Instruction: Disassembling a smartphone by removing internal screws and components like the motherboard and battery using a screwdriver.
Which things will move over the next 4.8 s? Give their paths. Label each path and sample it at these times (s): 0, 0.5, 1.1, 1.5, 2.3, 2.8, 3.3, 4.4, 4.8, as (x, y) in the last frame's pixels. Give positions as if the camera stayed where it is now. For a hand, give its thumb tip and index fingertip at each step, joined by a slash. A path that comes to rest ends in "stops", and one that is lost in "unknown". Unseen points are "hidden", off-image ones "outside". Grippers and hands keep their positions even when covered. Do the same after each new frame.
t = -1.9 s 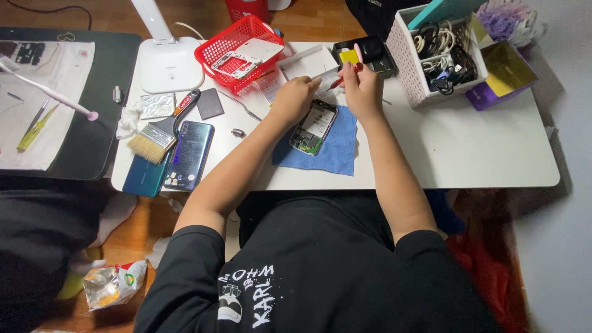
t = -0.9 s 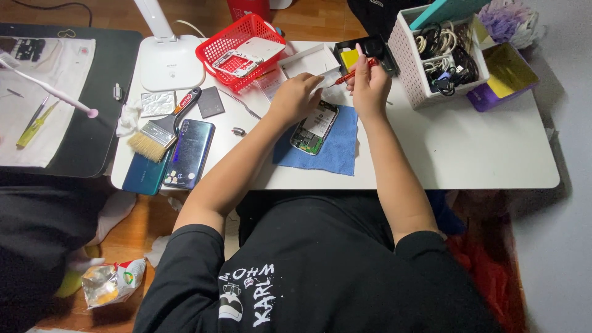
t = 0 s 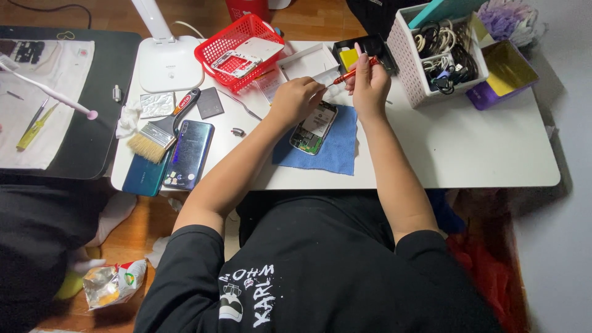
red precision screwdriver: (352, 74) (353, 73) (352, 75) (350, 74) (350, 74) (352, 74) (356, 99) (329, 134) (329, 135)
left hand: (323, 91)/(322, 89) (329, 89)/(328, 91) (331, 94)/(328, 93) (331, 94)/(329, 93) (331, 94)/(329, 94) (330, 97)/(327, 93) (298, 115)/(301, 107) (301, 169)/(303, 158) (301, 169)/(303, 158)
right hand: (364, 56)/(351, 71) (365, 60)/(354, 69) (361, 62)/(350, 71) (358, 62)/(349, 71) (357, 63)/(349, 70) (360, 61)/(351, 69) (373, 88)/(353, 98) (337, 124)/(330, 133) (336, 126)/(329, 135)

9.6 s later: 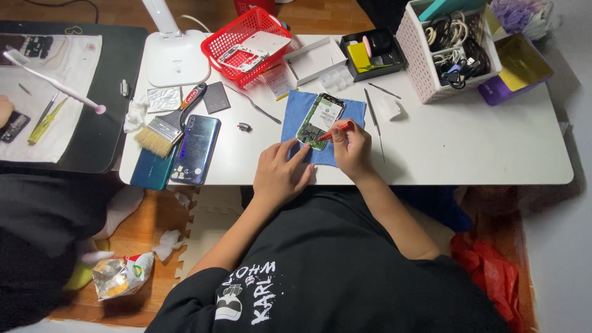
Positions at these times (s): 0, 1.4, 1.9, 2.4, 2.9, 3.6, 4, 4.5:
red precision screwdriver: (332, 133) (315, 119) (313, 120) (312, 123) (314, 121) stops
right hand: (336, 125)/(334, 132) (317, 118)/(306, 102) (310, 118)/(304, 102) (308, 125)/(309, 111) (309, 122)/(313, 107) (315, 120)/(311, 104) (319, 117)/(314, 104) (311, 120)/(316, 106)

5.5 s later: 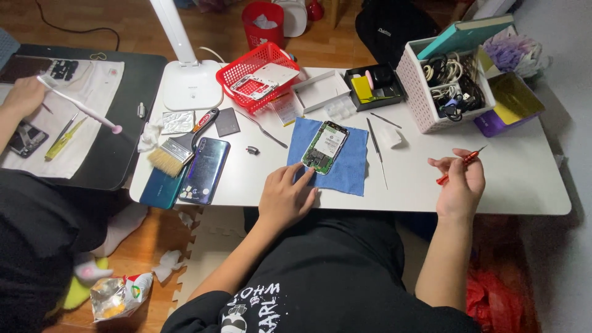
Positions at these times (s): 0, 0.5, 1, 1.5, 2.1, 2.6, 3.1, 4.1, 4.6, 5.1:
red precision screwdriver: (460, 166) (449, 148) stops
silver phone battery with yellow edge: (285, 109) (285, 109) (285, 109) (285, 109) (285, 109) (285, 109) (285, 109) (293, 109) (300, 105) (302, 107)
left hand: (316, 189)/(312, 169) (314, 189)/(310, 169) (315, 188)/(310, 168) (314, 189)/(307, 162) (315, 189)/(305, 161) (314, 189)/(304, 162) (289, 129)/(288, 111) (298, 118)/(291, 105) (298, 103)/(297, 100) (301, 105)/(302, 104)
right hand: (458, 158)/(455, 152) (444, 140)/(446, 142) (429, 151)/(439, 145) (424, 154)/(441, 144) (426, 151)/(441, 143) stops

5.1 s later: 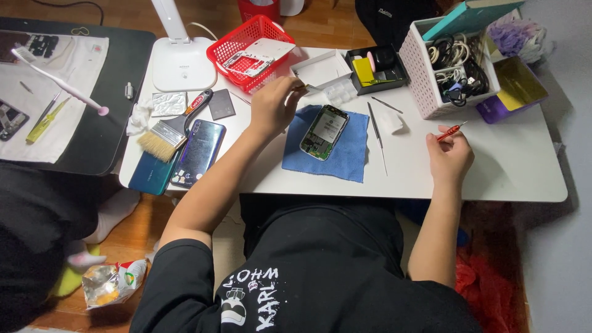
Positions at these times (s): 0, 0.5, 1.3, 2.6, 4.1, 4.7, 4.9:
silver phone battery with yellow edge: (303, 90) (296, 87) (286, 84) (256, 92) (248, 97) (244, 99) (242, 100)
left hand: (302, 88)/(302, 87) (295, 84)/(294, 78) (284, 70)/(251, 77) (245, 87)/(233, 95) (241, 94)/(229, 102) stops

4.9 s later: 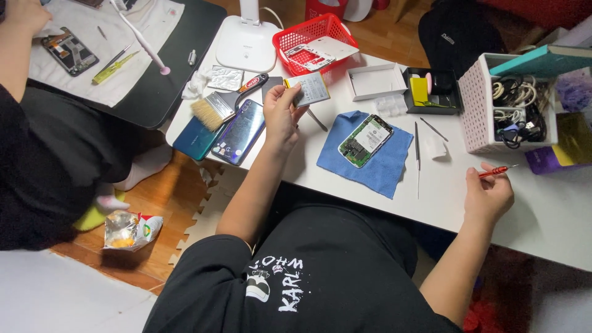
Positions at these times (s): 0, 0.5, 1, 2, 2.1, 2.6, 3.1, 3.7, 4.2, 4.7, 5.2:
silver phone battery with yellow edge: (308, 90) (308, 90) (308, 91) (308, 92) (308, 92) (310, 93) (313, 95) (322, 102) (331, 114) (331, 114) (336, 113)
left hand: (297, 85)/(284, 90) (297, 86)/(284, 91) (296, 87)/(283, 91) (298, 88)/(284, 92) (299, 88)/(285, 92) (300, 89)/(286, 94) (303, 91)/(290, 94) (304, 97)/(289, 94) (308, 97)/(295, 96) (329, 95)/(321, 89) (330, 130)/(327, 105)

